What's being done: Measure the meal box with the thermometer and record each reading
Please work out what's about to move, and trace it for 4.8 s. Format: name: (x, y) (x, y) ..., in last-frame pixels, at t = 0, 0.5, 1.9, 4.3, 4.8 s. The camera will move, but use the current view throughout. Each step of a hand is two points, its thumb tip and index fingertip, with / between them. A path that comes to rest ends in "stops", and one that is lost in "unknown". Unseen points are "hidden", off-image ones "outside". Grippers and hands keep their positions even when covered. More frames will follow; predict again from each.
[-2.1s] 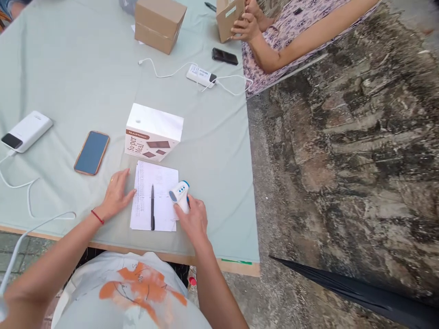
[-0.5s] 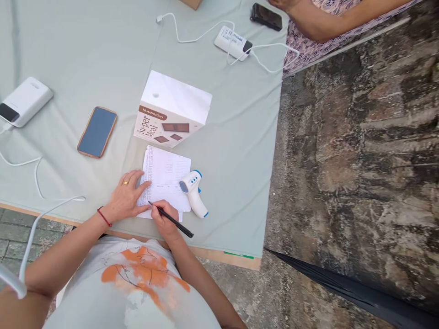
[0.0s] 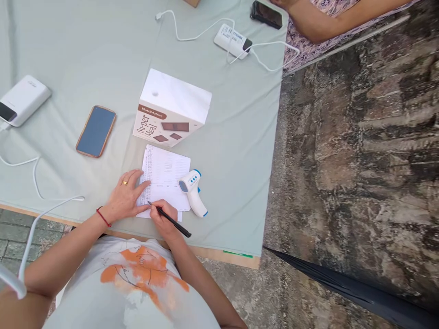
white Super Meal box: (171, 111) (171, 111) (171, 111) hidden (160, 97)
white and blue infrared thermometer: (193, 191) (193, 191) (193, 191) (165, 154) (198, 174)
black pen: (170, 219) (170, 219) (172, 221) (163, 199) (163, 199)
right hand: (154, 206)/(150, 209) (154, 206)/(151, 209) (158, 205)/(154, 208) (161, 155)/(159, 157) (192, 180)/(186, 183)

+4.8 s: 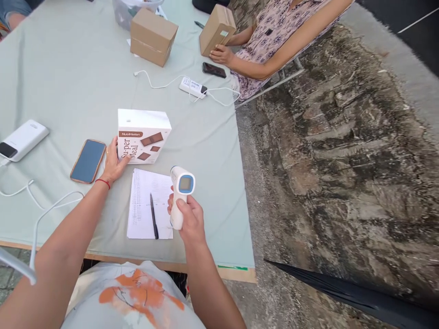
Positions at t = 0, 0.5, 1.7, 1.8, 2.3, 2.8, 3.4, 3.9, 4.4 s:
white Super Meal box: (142, 136) (148, 143) stops
white and blue infrared thermometer: (180, 193) (178, 197) (182, 204) stops
black pen: (154, 217) (154, 217) (166, 237) stops
left hand: (131, 156)/(121, 138) (129, 181)/(115, 157) (144, 227)/(145, 208) stops
right hand: (176, 199)/(172, 202) (173, 205)/(183, 198) (152, 229)/(147, 226) (149, 229)/(147, 228) (147, 229)/(144, 231) (148, 228)/(145, 231) stops

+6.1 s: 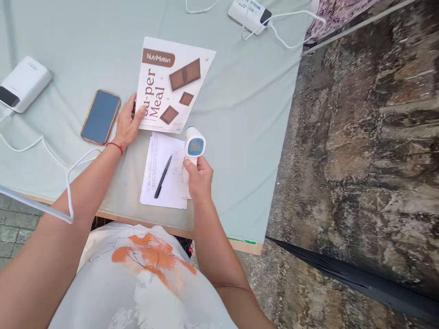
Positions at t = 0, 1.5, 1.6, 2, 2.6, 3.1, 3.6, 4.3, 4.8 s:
white Super Meal box: hidden (175, 84) (176, 83) (169, 84) (186, 87) stops
white and blue infrared thermometer: (193, 154) (183, 133) (184, 143) (187, 165) (199, 169) stops
right hand: (185, 160)/(183, 158) (178, 139)/(171, 145) (180, 149)/(174, 151) (180, 171)/(177, 167) (195, 179)/(204, 172) (177, 250)/(175, 247) (178, 233)/(179, 237) (185, 200)/(180, 197) (172, 173)/(165, 178)

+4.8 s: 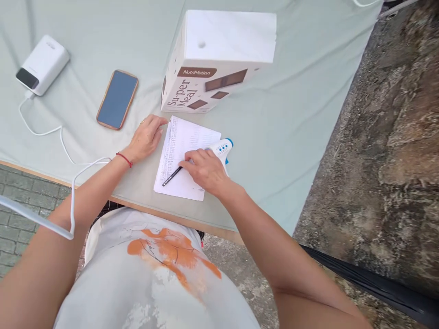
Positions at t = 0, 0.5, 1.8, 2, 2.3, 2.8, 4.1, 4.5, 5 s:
black pen: (177, 171) (207, 188) (195, 201) (195, 198) (193, 197) (192, 196) (194, 198) (194, 197) (191, 190)
left hand: (163, 130)/(167, 126) (168, 140)/(168, 131) (164, 181)/(166, 172) (164, 180)/(166, 171) stops
right hand: (188, 162)/(181, 166) (195, 179)/(194, 175) (175, 186)/(173, 188) (175, 184)/(173, 187) (173, 184)/(171, 186) (173, 183)/(171, 187) (176, 184)/(175, 188) (177, 184)/(175, 188) (188, 177)/(183, 168)

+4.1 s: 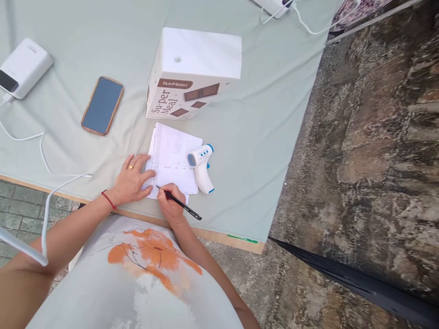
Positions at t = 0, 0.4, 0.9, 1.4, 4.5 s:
black pen: (179, 203) (179, 202) (175, 195) (167, 180) (167, 180)
left hand: (151, 186)/(153, 175) (151, 186)/(152, 175) (151, 184)/(153, 173) (147, 183)/(150, 173) (124, 226)/(137, 219)
right hand: (162, 189)/(161, 193) (163, 189)/(162, 193) (173, 183)/(168, 173) (187, 187)/(177, 175) unknown

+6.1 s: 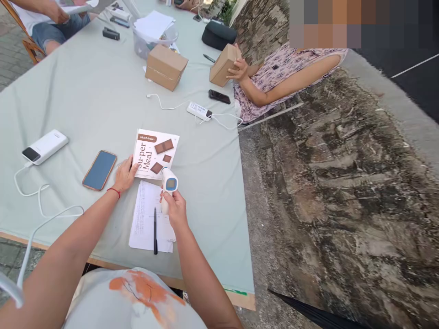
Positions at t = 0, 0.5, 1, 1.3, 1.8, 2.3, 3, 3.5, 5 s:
white Super Meal box: (154, 154) (155, 154) (157, 154) (156, 153) (156, 153) (161, 156) (168, 161) stops
white and blue infrared thermometer: (169, 188) (166, 186) (163, 184) (161, 183) (179, 202) (186, 207) (189, 219) stops
black pen: (155, 231) (155, 231) (155, 231) (155, 231) (155, 231) (155, 231) (162, 235) (165, 253) (164, 255)

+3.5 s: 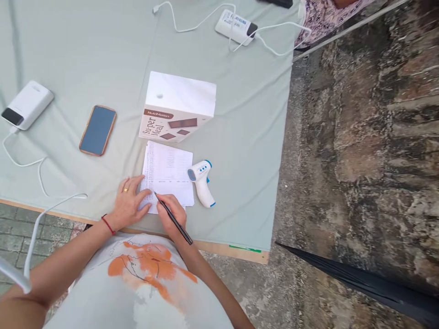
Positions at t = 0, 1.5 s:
right hand: (161, 205)/(156, 198) (154, 205)/(151, 208)

